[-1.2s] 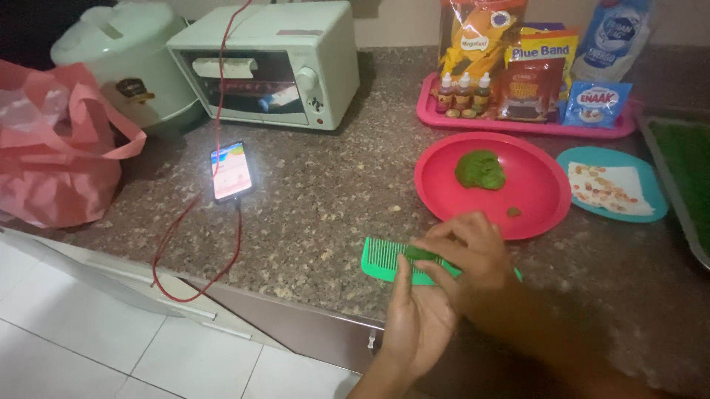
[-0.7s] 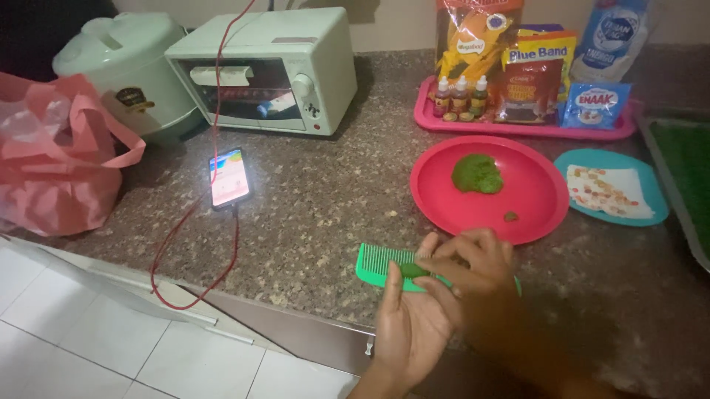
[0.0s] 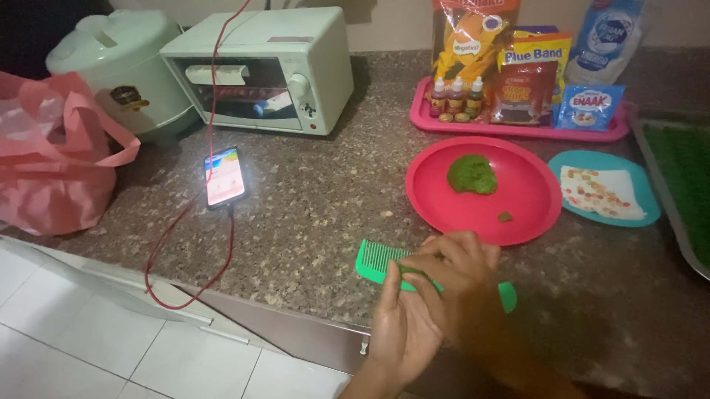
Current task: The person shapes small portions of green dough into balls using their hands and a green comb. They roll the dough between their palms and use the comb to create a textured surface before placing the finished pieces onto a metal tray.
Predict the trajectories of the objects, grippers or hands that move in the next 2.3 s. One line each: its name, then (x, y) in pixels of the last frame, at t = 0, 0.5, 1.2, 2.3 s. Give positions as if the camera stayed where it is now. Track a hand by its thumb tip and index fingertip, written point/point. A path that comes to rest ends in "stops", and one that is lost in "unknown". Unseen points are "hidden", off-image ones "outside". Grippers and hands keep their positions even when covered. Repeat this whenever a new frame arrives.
green comb: (430, 276) (432, 275) (438, 272) (510, 278)
small oblong piece of green dough: (410, 269) (413, 266) (419, 263) (489, 266)
left hand: (389, 263)/(416, 252) (395, 263)/(429, 240) (403, 255)/(447, 238) (472, 257)/(509, 239)
right hand: (406, 272)/(398, 263) (415, 271)/(419, 264) (616, 165)/(601, 167) (621, 186)/(611, 195)

